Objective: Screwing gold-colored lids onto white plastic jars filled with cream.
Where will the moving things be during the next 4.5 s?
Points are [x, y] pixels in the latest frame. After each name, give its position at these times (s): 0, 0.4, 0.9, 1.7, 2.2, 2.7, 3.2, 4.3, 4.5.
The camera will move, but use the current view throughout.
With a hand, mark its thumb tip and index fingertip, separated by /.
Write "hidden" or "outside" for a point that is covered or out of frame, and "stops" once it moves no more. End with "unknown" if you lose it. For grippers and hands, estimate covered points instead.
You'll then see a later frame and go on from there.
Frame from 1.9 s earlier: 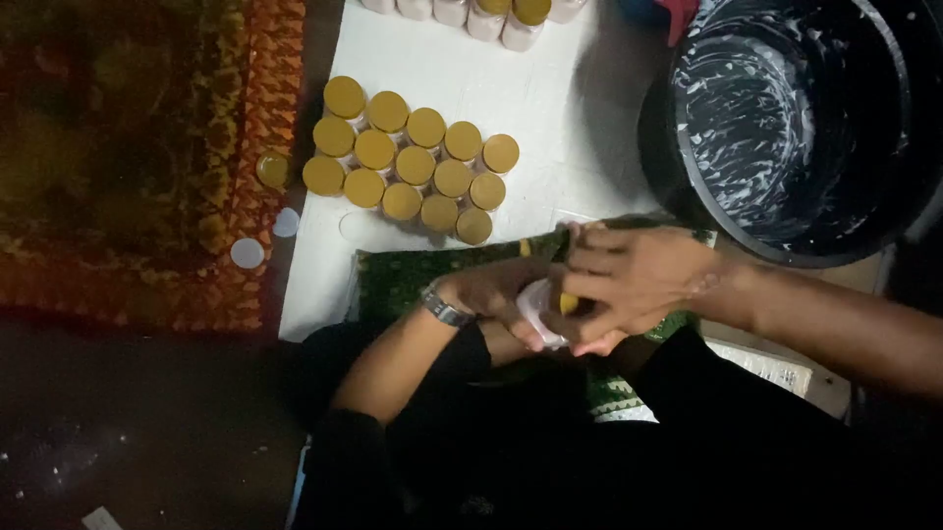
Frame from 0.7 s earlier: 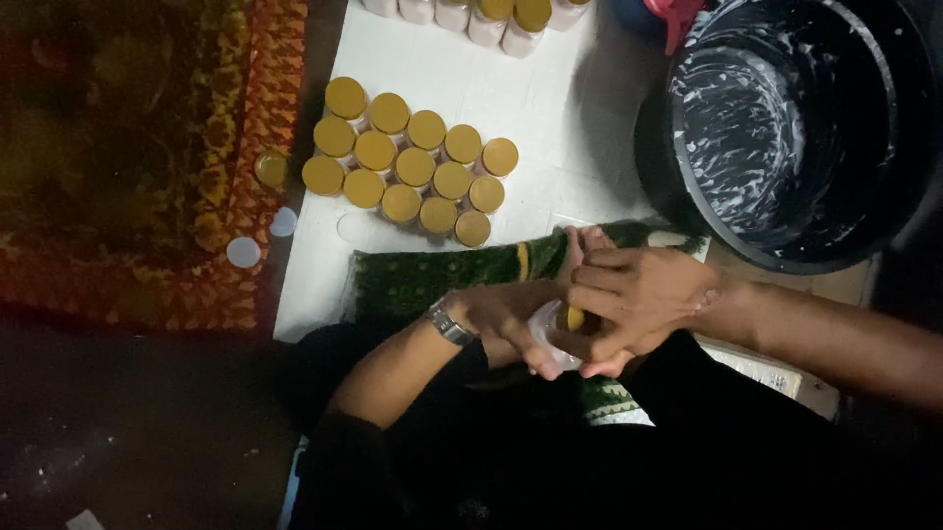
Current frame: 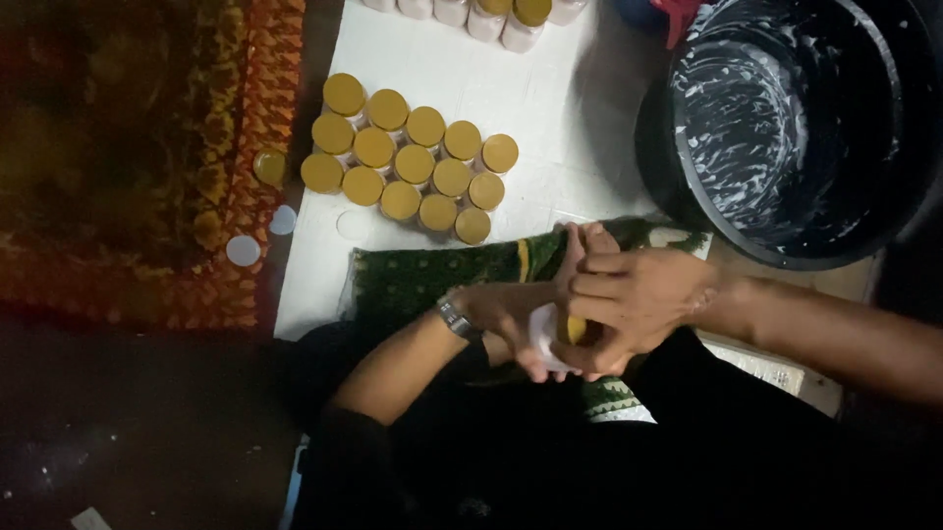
white plastic cream jar: [548, 336] [555, 261] [557, 252] [472, 184] [374, 34] hidden hidden [351, 63] [351, 63]
gold jar lid: [576, 327] [583, 248] [584, 245] [465, 164] outside [345, 26] [345, 34] [345, 43] [345, 43]
white plastic cream jar: [520, 34] [520, 34] [520, 34] [520, 34] [520, 34] [520, 34] [520, 34] [531, 44] [527, 52]
gold jar lid: [532, 9] [532, 9] [532, 9] [532, 9] [532, 9] [532, 9] [532, 9] [547, 21] [545, 29]
left hand: [531, 381]/[575, 354] [589, 287]/[559, 235] [589, 288]/[560, 232] [523, 206]/[480, 168] [279, 121]/[205, 100] [284, 123]/[245, 105] [299, 130]/[260, 110] [320, 129]/[284, 105] [348, 124]/[311, 100]
right hand: [584, 368]/[566, 351] [565, 263]/[582, 239] [569, 262]/[573, 228] [478, 175]/[486, 143] [388, 21]/outside [359, 55]/[389, 29] [351, 53]/[391, 38] [518, 47]/outside [525, 61]/[550, 12]

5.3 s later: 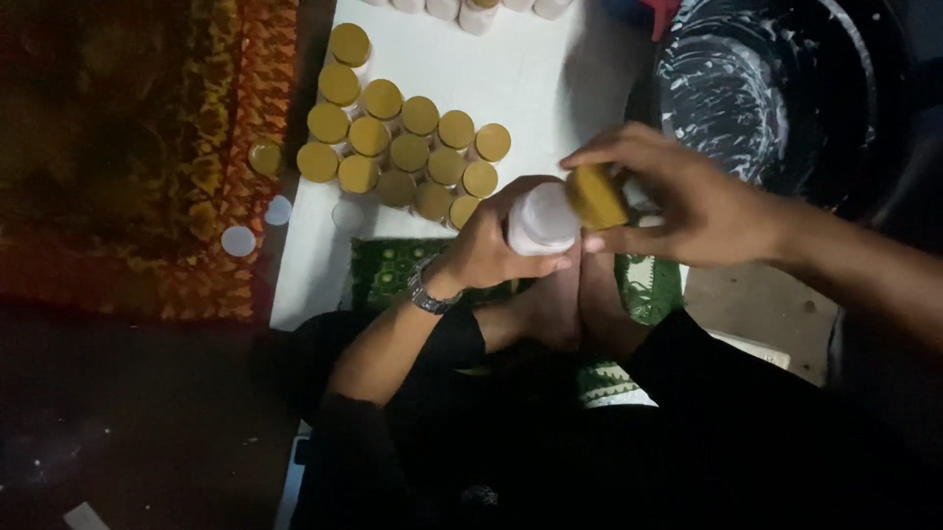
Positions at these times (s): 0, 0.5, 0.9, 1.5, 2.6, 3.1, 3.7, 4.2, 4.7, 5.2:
white plastic cream jar: [541, 221] [549, 231] [558, 236] [559, 244] [553, 250] [558, 251] [565, 258] [563, 263] [575, 285] [570, 262]
gold jar lid: [595, 197] [628, 268] [633, 266] [623, 236] [588, 240] [593, 242] [600, 252] [593, 255] [610, 269] [604, 244]
left hand: [560, 266]/[558, 186] [569, 269]/[564, 192] [569, 273]/[570, 197] [580, 282]/[578, 209] [588, 276]/[565, 202] [589, 278]/[576, 200] [592, 291]/[581, 218] [593, 290]/[579, 229] [589, 339]/[602, 287] [597, 299]/[579, 229]
right hand: [604, 250]/[569, 167] [630, 310]/[603, 246] [620, 298]/[581, 253] [641, 298]/[602, 230] [576, 299]/[599, 214] [590, 281]/[604, 216] [582, 301]/[614, 233] [577, 282]/[584, 230] [608, 297]/[584, 249] [601, 267]/[591, 215]

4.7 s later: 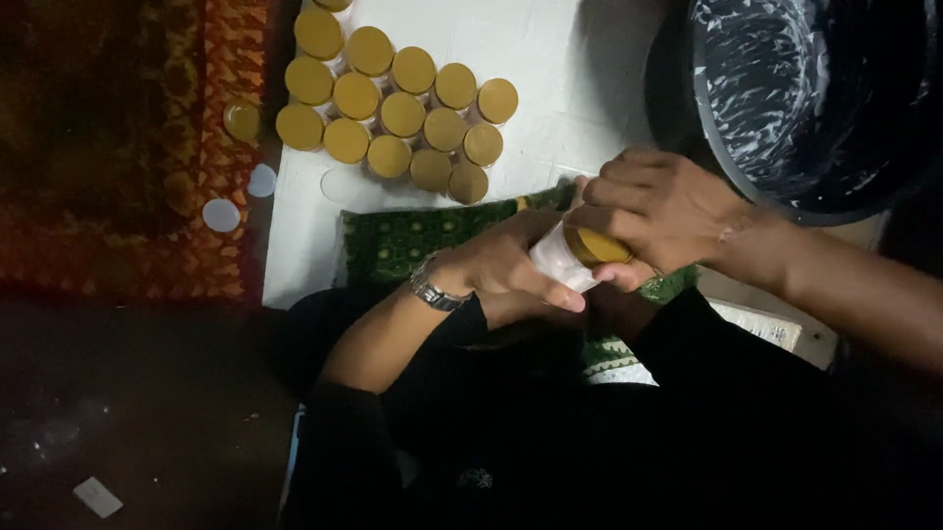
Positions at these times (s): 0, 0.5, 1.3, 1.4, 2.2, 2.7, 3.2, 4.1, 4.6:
white plastic cream jar: [561, 258] [556, 233] [558, 239] [563, 244] [565, 240] [566, 253] [570, 246] [567, 260] [558, 268]
gold jar lid: [598, 244] [592, 214] [592, 223] [605, 224] [608, 224] [609, 240] [614, 233] [610, 257] [603, 261]
left hand: [576, 315]/[590, 259] [585, 272]/[565, 196] [597, 280]/[564, 225] [582, 305]/[589, 208] [599, 286]/[566, 226] [575, 302]/[591, 261] [592, 295]/[573, 231] [576, 306]/[596, 256] [540, 305]/[576, 279]
right hand: [596, 274]/[570, 220] [589, 238]/[578, 180] [593, 247]/[581, 192] [607, 253]/[592, 191] [609, 247]/[589, 192] [620, 273]/[587, 219] [617, 252]/[588, 205] [612, 281]/[587, 236] [608, 296]/[592, 251]

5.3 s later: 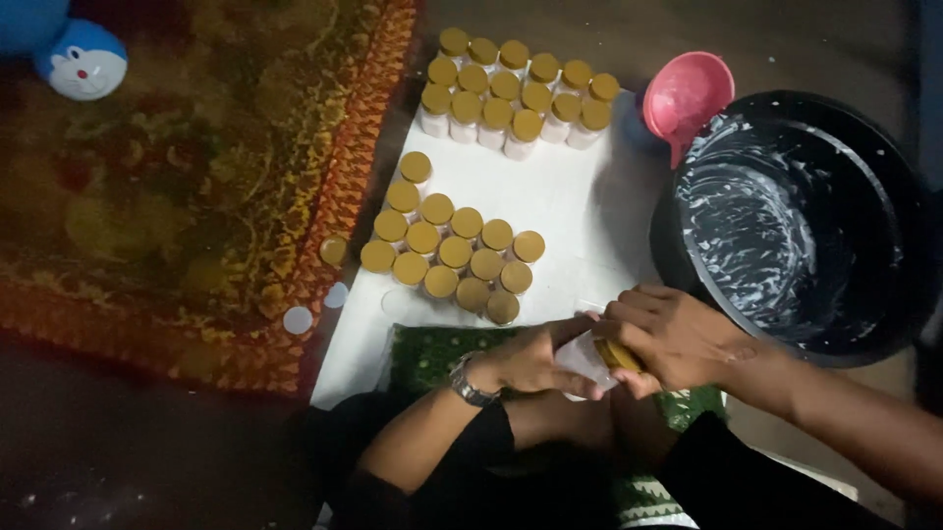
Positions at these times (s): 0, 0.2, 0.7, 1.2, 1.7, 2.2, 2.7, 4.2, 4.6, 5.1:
white plastic cream jar: [584, 361] [579, 369] [588, 360] [583, 345] [573, 357] [528, 280] [459, 176] [441, 188] stops
gold jar lid: [619, 355] [615, 370] [620, 347] [613, 334] [608, 354] [556, 264] [475, 156] [440, 170] stops
left hand: [593, 400]/[604, 347] [587, 395]/[596, 387] [596, 389]/[607, 346] [615, 387]/[594, 345] [579, 398]/[591, 360] [570, 328]/[545, 250] [340, 232]/[306, 206] [376, 236]/[356, 213] [377, 232]/[357, 210] [386, 230]/[366, 208]
right hand: [618, 375]/[606, 336] [608, 392]/[594, 354] [620, 369]/[606, 336] [606, 348]/[603, 321] [603, 379]/[593, 342] [551, 281]/[554, 241] [472, 171]/[484, 144] [520, 142]/[540, 104] [518, 136]/[533, 110] [524, 166]/[537, 128]

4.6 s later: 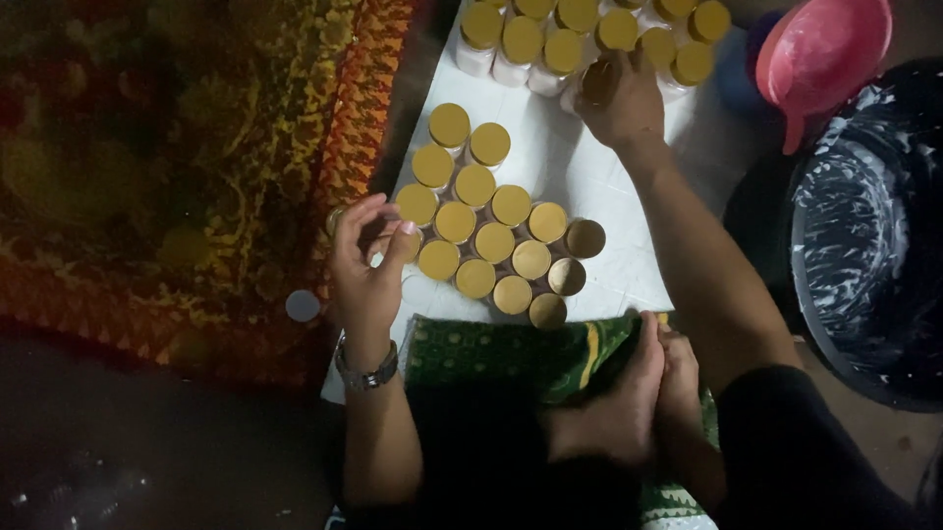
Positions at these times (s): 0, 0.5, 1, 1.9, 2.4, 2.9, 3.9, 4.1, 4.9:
white plastic cream jar: [578, 99] [575, 108] [569, 280] [645, 422] [648, 395] [659, 420] [635, 441] stops
gold jar lid: [598, 81] [597, 94] [614, 266] [722, 451] [707, 454] [748, 473] [690, 446] [693, 456] [691, 456]
left hand: [409, 230]/[383, 199] [421, 232]/[396, 200] [591, 319]/[567, 198] [632, 397]/[648, 335] [623, 369]/[637, 311] [635, 402]/[657, 333] [641, 429]/[656, 358] [647, 436]/[660, 363] [630, 455]/[649, 387]
right hand: [580, 88]/[604, 54] [582, 128]/[605, 79] [619, 288]/[602, 205] [688, 448]/[655, 383] [674, 452]/[638, 383] [725, 476]/[684, 392] [733, 445]/[645, 416] [722, 441]/[625, 417] [696, 468]/[636, 405]

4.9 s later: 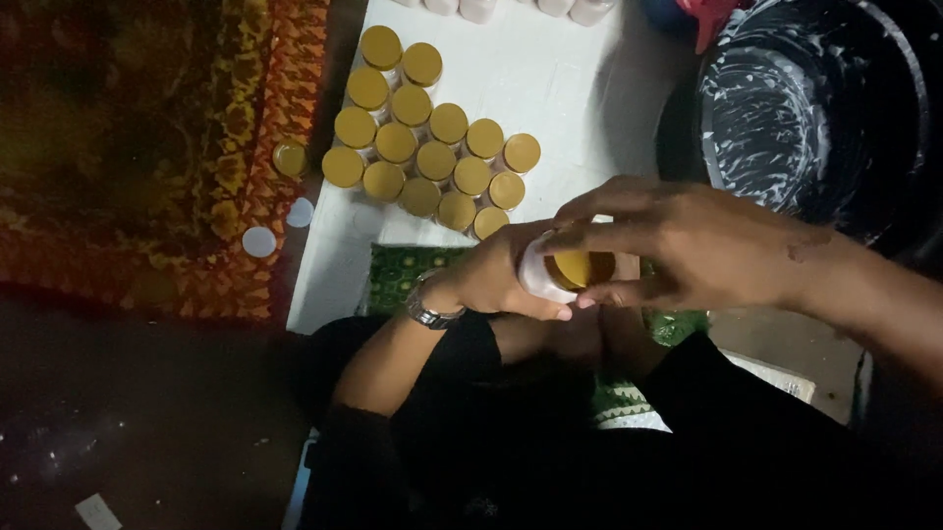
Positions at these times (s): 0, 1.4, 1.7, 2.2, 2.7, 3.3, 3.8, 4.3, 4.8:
white plastic cream jar: [541, 271] [547, 281] [562, 293] [562, 323] [557, 308] [555, 298] [560, 280] [567, 274] [564, 288]
gold jar lid: [579, 258] [585, 279] [601, 298] [590, 306] [596, 300] [583, 289] [598, 285] [601, 269] [602, 293]
left hand: [560, 319]/[575, 257] [561, 333]/[585, 277] [588, 334]/[594, 279] [563, 363]/[586, 341] [554, 355]/[583, 342] [554, 359]/[590, 314] [584, 340]/[597, 266] [595, 314]/[588, 254] [575, 329]/[609, 293]
right hand: [608, 307]/[551, 253] [586, 334]/[591, 264] [581, 327]/[601, 281] [601, 368]/[588, 326] [598, 340]/[593, 306] [586, 348]/[589, 310] [592, 308]/[590, 262] [592, 287]/[596, 255] [589, 314]/[595, 274]

